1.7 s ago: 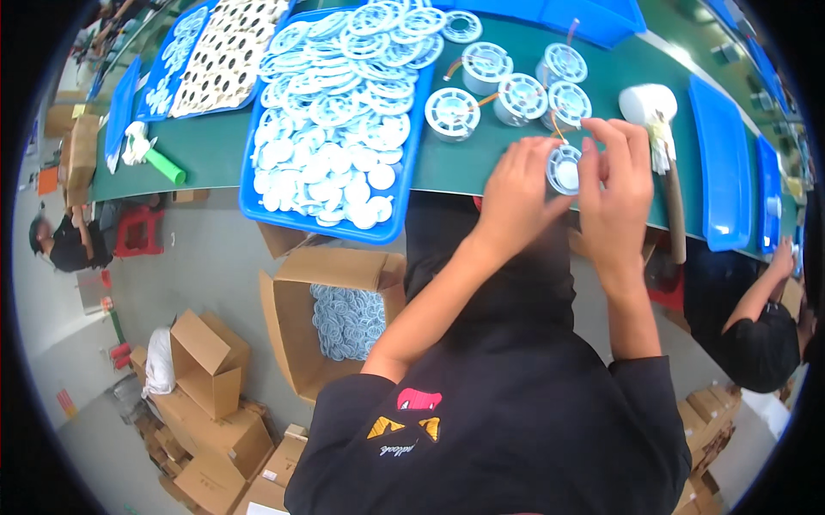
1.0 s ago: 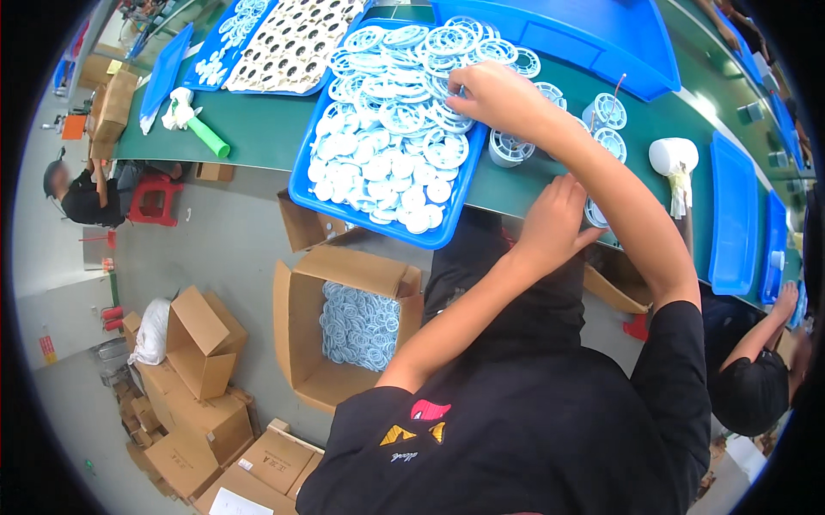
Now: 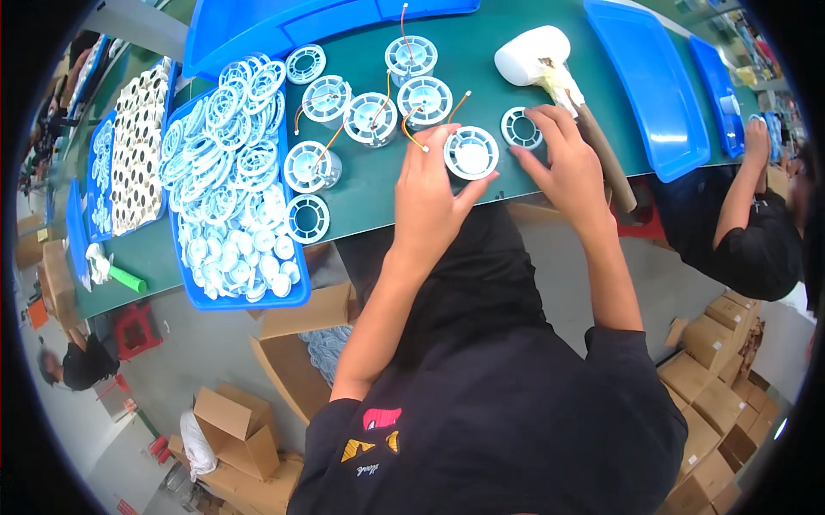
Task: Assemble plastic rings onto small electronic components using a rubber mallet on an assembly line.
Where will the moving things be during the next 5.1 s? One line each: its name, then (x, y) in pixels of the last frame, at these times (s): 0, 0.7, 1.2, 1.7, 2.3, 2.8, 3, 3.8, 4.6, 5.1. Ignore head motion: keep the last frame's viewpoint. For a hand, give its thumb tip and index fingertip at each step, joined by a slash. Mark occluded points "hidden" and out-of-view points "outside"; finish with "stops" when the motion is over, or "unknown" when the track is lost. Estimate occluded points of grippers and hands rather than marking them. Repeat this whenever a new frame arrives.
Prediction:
light blue cylindrical component with wire: (470, 153) (503, 143) (486, 147) (490, 146) (490, 135) (492, 134) (491, 132) (490, 132) (489, 136) (479, 139)
light blue cylindrical component with wire: hidden hidden (723, 104) (723, 104) (723, 104) (723, 104) (610, 85) outside (498, 3) outside
light blue spoked plastic ring: (522, 129) (503, 142) (486, 146) (490, 145) (490, 134) (492, 131) (491, 129) (491, 131) (489, 135) (479, 138)
left hand: (490, 174)/(454, 128) (500, 170)/(483, 120) (487, 166)/(466, 117) (511, 163)/(470, 116) (512, 155)/(468, 107) (514, 153)/(473, 107) (513, 150)/(474, 104) (511, 154)/(473, 107) (508, 156)/(471, 109) (499, 160)/(461, 113)
right hand: (518, 153)/(531, 117) (499, 170)/(507, 118) (484, 173)/(493, 120) (482, 172)/(500, 124) (593, 162)/(601, 143) (608, 136)/(625, 128) (587, 83)/(612, 73) (483, 4)/outside (519, 42)/(542, 3) outside

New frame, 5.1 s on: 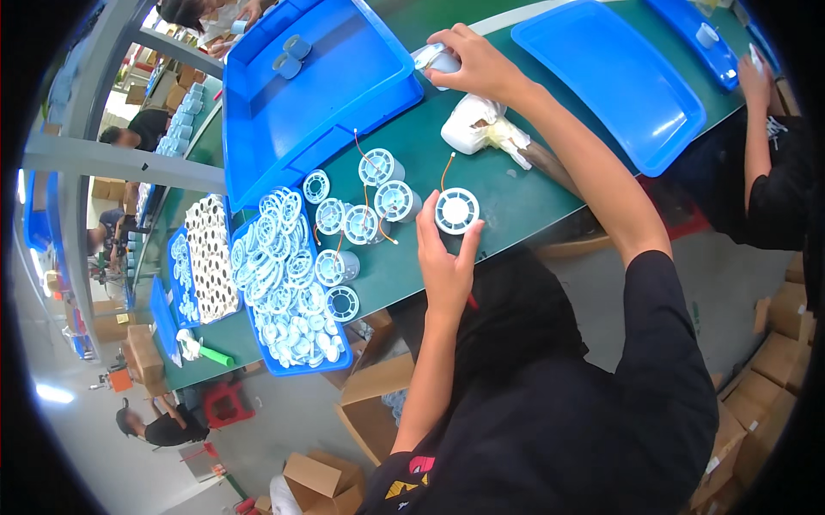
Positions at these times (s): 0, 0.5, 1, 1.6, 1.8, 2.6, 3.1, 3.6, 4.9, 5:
cloth-wrapped rubber mallet: (509, 139) (509, 139) (509, 141) (561, 181) (576, 166) (583, 140) (584, 108) (542, 95) (552, 131) (552, 131)
light blue cylindrical component with wire: (456, 211) (457, 209) (481, 191) (491, 184) (486, 185) (489, 184) (491, 179) (496, 180) (628, 79) (616, 82)
light blue cylindrical component with wire: (438, 62) (439, 62) (449, 78) stops
light blue spoked plastic ring: (456, 210) (457, 207) (479, 190) (488, 183) (482, 184) (485, 182) (488, 177) (494, 178) hidden hidden
left hand: (479, 223)/(436, 194) (480, 220)/(437, 192) (499, 208)/(465, 170) (508, 207)/(473, 166) (502, 203)/(456, 159) (504, 197)/(448, 155) (508, 198)/(454, 155) (505, 201)/(464, 150) (483, 86)/(429, 90) (477, 73)/(428, 83)
right hand: (427, 75)/(430, 43) (431, 74)/(440, 43) (522, 164)/(532, 128) (556, 190)/(554, 173) (567, 186)/(569, 173) (577, 172)/(576, 157) (579, 155)/(574, 141) (564, 134)/(553, 123) (622, 79)/(640, 46) (571, 76)/(570, 44)

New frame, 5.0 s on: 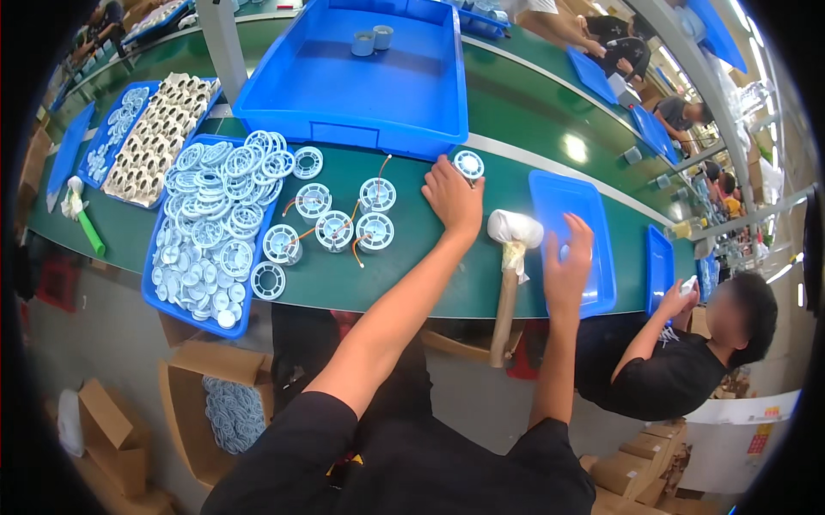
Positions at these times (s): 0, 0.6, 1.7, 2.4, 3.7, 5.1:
cloth-wrapped rubber mallet: (513, 260) (513, 260) (513, 260) (513, 260) (513, 260) (510, 315)
light blue cylindrical component with wire: (467, 167) (344, 402) hidden (329, 365) (455, 275) (467, 263)
left hand: (485, 181)/(448, 160) (365, 426)/(359, 405) (357, 457)/(351, 439) (369, 390)/(351, 355) (424, 306)/(418, 273) (473, 282)/(469, 242)
right hand: (551, 234)/(566, 216) (351, 400)/(355, 396) (317, 426)/(337, 428) (367, 350)/(369, 352) (457, 293)/(480, 255) (519, 320)/(521, 298)

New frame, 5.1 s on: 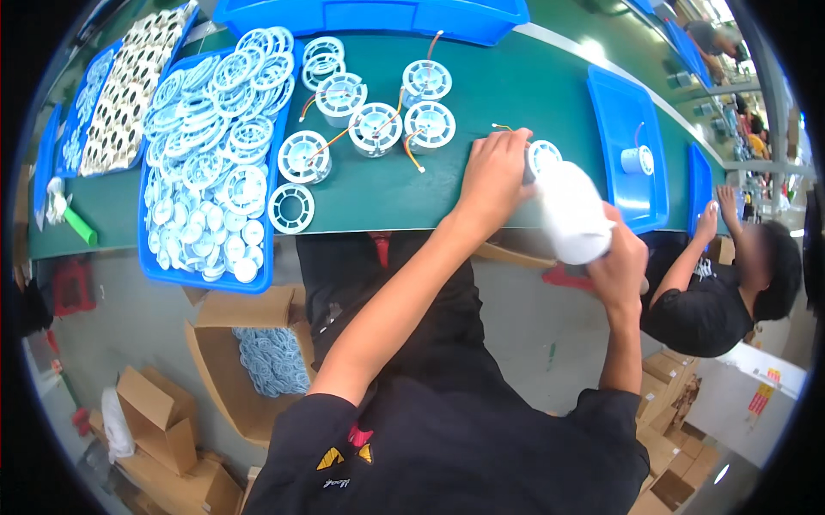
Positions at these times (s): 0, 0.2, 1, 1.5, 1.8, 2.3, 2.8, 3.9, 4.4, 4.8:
cloth-wrapped rubber mallet: (583, 225) (599, 193) (604, 134) (555, 112) (551, 126) stops
light blue cylindrical component with wire: (540, 162) (541, 161) (543, 161) (523, 148) (572, 150) (633, 180) (636, 167) (641, 174) stops
light blue cylindrical component with wire: (429, 127) (429, 127) (429, 127) (429, 127) (429, 127) (429, 127) (429, 127) (464, 141) stops
left hand: (533, 183)/(529, 137) (537, 182)/(528, 127) (541, 185)/(517, 117) (532, 176)/(507, 126) (564, 179)/(559, 123) (525, 241)/(531, 211) (427, 193)/(397, 148) (454, 171)/(463, 121) (469, 158)/(449, 112) (477, 161)/(459, 111)
right hand: (589, 231)/(594, 206) (609, 212)/(610, 188) (606, 170)/(606, 150) (561, 148)/(571, 115) (562, 167)/(572, 119) (643, 196)/(637, 149) (633, 177)/(655, 170) (457, 165)/(478, 121) (383, 171)/(378, 145) (257, 245)/(240, 236)

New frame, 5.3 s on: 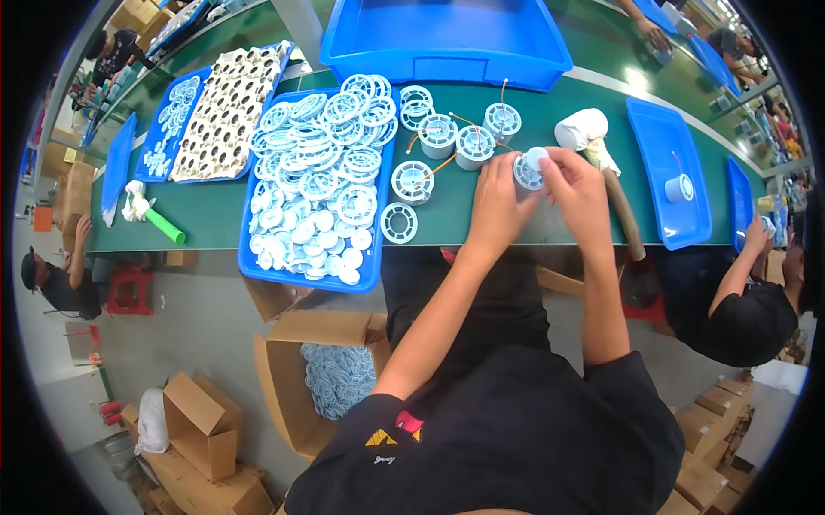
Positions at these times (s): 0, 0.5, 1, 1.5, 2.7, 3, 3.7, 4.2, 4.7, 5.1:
cloth-wrapped rubber mallet: (601, 158) (601, 158) (601, 158) (601, 158) (601, 158) (596, 145) (597, 168) (610, 158) (605, 154) (593, 135)
light blue cylindrical component with wire: (528, 173) (520, 173) (526, 177) (521, 174) (528, 184) (530, 183) (531, 179) (532, 184) (536, 184) (538, 186)
light blue spoked plastic ring: (398, 223) (398, 223) (432, 218) (563, 189) (528, 182) (531, 181) (531, 178) (532, 182) (537, 182) (540, 184)
small pale blue plastic disc: (536, 158) (524, 169) (528, 175) (519, 172) (526, 183) (529, 181) (530, 178) (531, 183) (536, 183) (539, 184)
left hand: (536, 192)/(520, 156) (530, 192)/(510, 155) (532, 197)/(515, 159) (527, 193)/(507, 156) (542, 201)/(512, 162) (540, 201)/(519, 159) (534, 196)/(505, 144) (538, 200)/(510, 145) stops
right hand: (541, 163)/(535, 160) (534, 164)/(535, 144) (458, 229)/(463, 223) (562, 202)/(587, 166) (550, 179)/(560, 152) (594, 150)/(602, 137) (600, 174)/(589, 184) (607, 163)/(594, 179) (602, 162)/(596, 167) (597, 133)/(593, 157)

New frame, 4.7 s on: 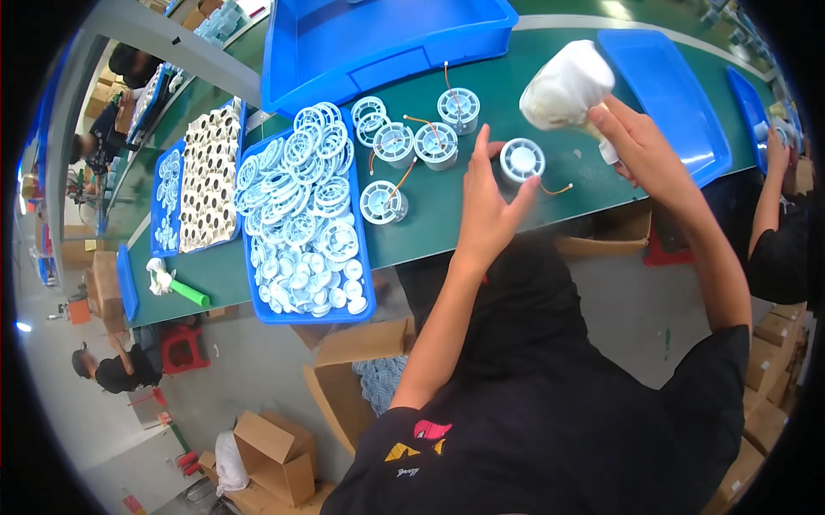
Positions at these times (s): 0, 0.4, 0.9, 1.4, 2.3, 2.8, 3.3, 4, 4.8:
cloth-wrapped rubber mallet: (586, 109) (566, 91) (572, 113) (580, 119) stops
light blue cylindrical component with wire: (521, 162) (525, 163) (528, 163) (664, 108) (674, 124) (673, 114) stops
light blue cylindrical component with wire: (436, 145) (436, 145) (436, 145) (473, 150) (479, 173) (480, 173) (482, 177) (495, 187) (491, 186)
left hand: (531, 182)/(482, 126) (530, 183)/(489, 128) (472, 183)/(417, 159) (494, 163)/(456, 129) (496, 181)/(472, 147) (503, 181)/(485, 146) (503, 187)/(469, 145) (523, 200)/(489, 162) (512, 204)/(483, 164)
right hand: (582, 122)/(582, 126) (565, 90)/(575, 116) (565, 124)/(575, 87) (661, 100)/(678, 92) (687, 110)/(701, 125) (668, 112)/(687, 112) (484, 155)/(488, 151) (393, 250)/(371, 246) (491, 210)/(482, 196)

